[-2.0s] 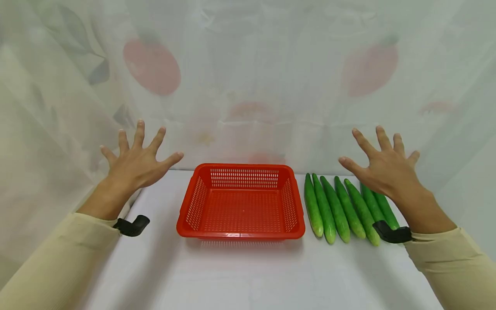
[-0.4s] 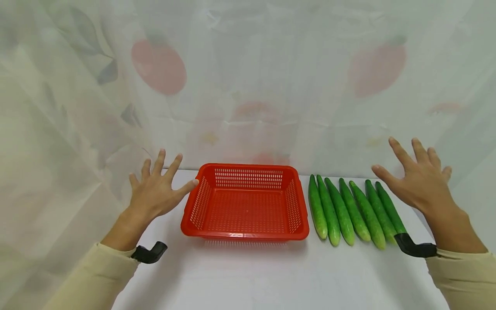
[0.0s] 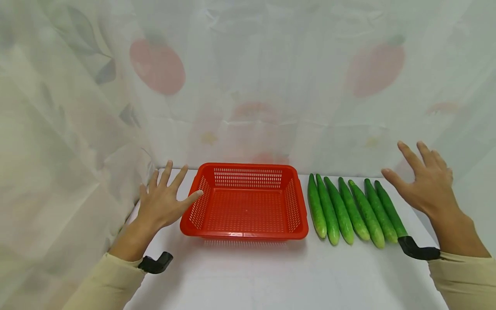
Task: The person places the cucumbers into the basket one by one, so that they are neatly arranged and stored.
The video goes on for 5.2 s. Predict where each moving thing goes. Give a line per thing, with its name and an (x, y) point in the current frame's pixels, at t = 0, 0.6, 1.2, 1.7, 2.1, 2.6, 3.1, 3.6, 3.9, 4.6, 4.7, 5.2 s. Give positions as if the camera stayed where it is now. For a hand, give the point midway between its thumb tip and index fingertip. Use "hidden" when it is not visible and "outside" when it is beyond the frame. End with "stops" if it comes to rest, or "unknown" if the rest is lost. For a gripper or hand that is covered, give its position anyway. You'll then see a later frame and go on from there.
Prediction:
long green cucumber: (391, 211) (391, 211) (391, 211) (391, 211) (391, 211) (391, 211) (391, 211) (391, 211) (399, 212) (404, 195) (403, 193) (392, 182)
left hand: (186, 179) (193, 191) (197, 203) (198, 210) (194, 215) stops
right hand: (391, 158) (401, 167) unknown

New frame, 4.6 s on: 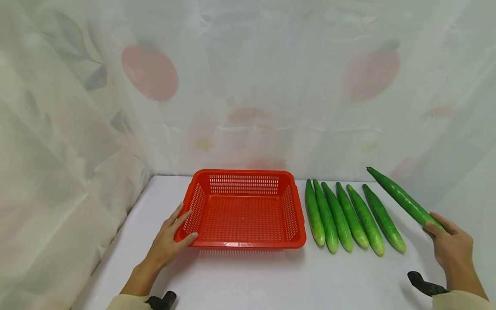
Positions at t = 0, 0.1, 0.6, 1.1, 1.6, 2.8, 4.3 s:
long green cucumber: (405, 199) (403, 197) (393, 185) (377, 180) (359, 178) (304, 192) (256, 221)
right hand: (425, 217) (425, 214) (418, 201) (405, 195) (389, 192) (332, 196) (277, 216)

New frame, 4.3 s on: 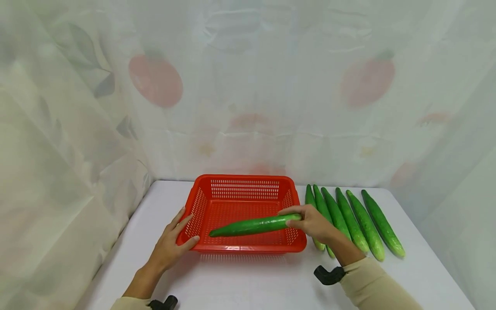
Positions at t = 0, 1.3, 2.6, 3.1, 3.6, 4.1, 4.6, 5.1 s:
long green cucumber: (257, 226) (246, 236) stops
right hand: (277, 221) (257, 231) (254, 232) (256, 221) (271, 204) (291, 196) (313, 192) (332, 192)

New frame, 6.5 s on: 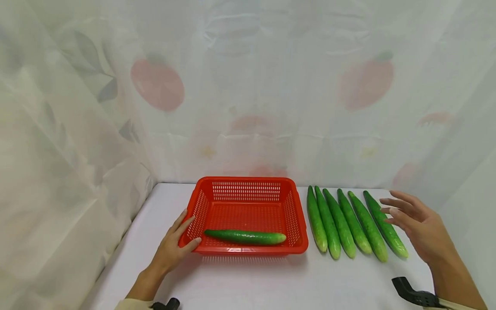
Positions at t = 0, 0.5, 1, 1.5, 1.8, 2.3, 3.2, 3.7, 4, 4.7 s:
long green cucumber: (385, 225) (385, 225) (385, 225) (385, 225) (385, 225) (385, 225) (385, 225) (385, 224) (386, 224) (396, 216)
right hand: (388, 203) (400, 207) (403, 211) (403, 216) (403, 220) (399, 226) (394, 229) (392, 233) (397, 235) (412, 230)

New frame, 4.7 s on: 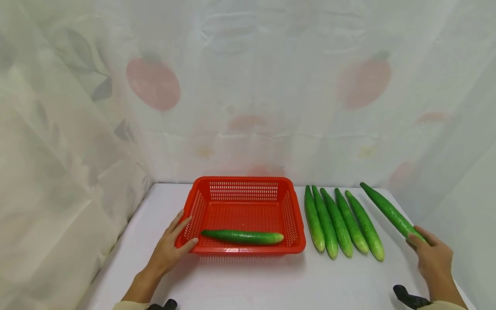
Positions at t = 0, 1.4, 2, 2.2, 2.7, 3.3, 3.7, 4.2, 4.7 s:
long green cucumber: (393, 215) (353, 191) (331, 190) (322, 191) (303, 197) (277, 211) (265, 219) (254, 230) (248, 235)
right hand: (409, 229) (380, 204) (359, 201) (351, 200) (332, 201) (302, 210) (288, 217) (275, 225) (264, 230)

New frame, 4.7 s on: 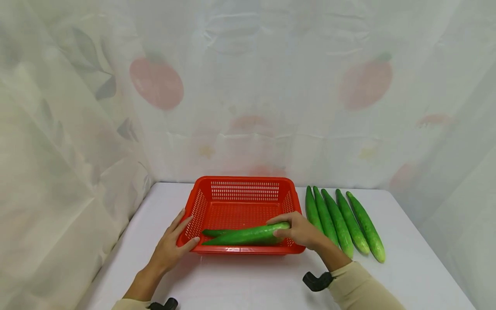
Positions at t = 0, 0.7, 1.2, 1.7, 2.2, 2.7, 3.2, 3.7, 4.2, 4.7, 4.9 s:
right hand: (265, 230) (259, 233) (260, 230) (261, 227) (270, 218) (289, 206) (310, 201) (337, 201) (359, 200) (371, 203) (374, 204)

